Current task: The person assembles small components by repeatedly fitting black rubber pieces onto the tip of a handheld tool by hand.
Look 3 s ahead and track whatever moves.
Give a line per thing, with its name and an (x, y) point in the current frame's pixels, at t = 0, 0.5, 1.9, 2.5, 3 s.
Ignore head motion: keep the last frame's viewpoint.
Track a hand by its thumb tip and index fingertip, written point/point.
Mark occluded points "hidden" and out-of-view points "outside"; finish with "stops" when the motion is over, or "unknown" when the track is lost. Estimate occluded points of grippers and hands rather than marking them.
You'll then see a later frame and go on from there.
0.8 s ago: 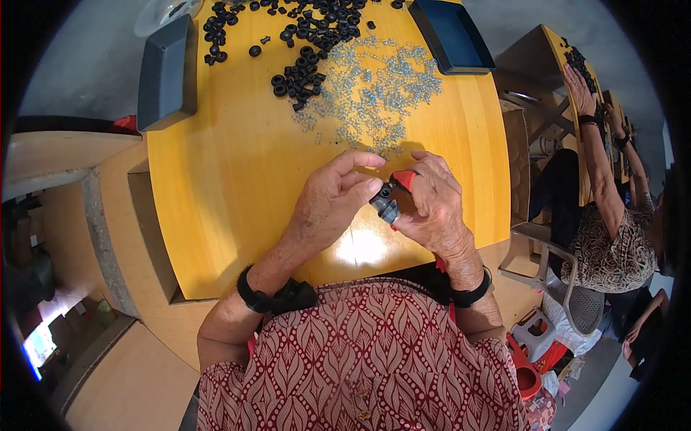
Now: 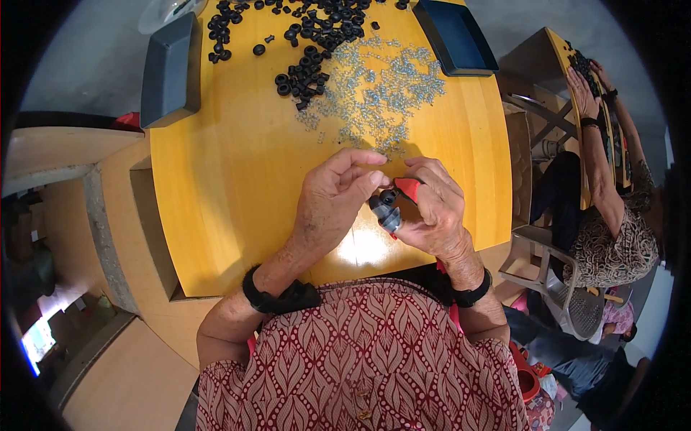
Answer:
small black rubber piece: (384, 197) (386, 190) (382, 172) (378, 175) (375, 172)
left hand: (377, 175)/(381, 160) (378, 157)/(384, 146) (379, 167)/(380, 158) (373, 168)/(376, 165) (363, 146)/(370, 142)
right hand: (387, 202)/(400, 187) (386, 193)/(403, 179) (381, 181)/(390, 162) stops

